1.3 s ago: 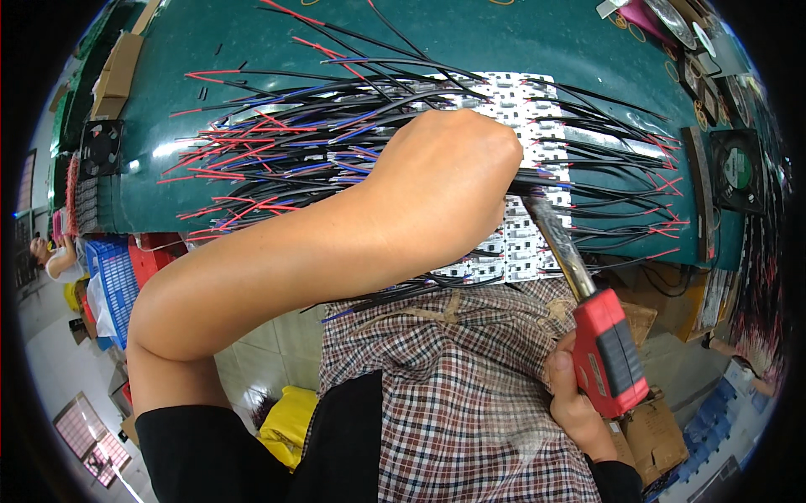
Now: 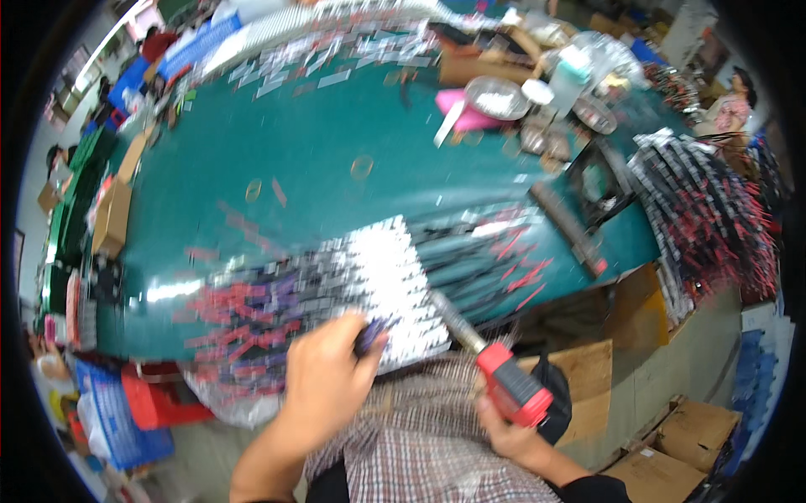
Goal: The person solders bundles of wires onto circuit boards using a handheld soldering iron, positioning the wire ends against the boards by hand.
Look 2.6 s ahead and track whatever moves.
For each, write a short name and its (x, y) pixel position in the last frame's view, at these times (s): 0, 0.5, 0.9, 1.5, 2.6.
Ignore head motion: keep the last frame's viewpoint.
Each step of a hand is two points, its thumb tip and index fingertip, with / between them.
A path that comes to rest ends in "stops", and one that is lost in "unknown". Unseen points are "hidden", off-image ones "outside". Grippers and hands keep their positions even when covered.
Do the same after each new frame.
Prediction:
red and black soldering iron: (497, 368) (514, 388) (501, 383) stops
bundle of black wires with blue tips: (369, 336) (382, 313) (390, 314) (405, 309) (410, 314)
left hand: (381, 339)/(361, 341) (384, 322)/(370, 309) (381, 326)/(370, 312) (385, 325)/(374, 320) (389, 332)/(377, 322)
right hand: (476, 404)/(481, 391) (483, 424)/(487, 412) (473, 422)/(478, 408) stops

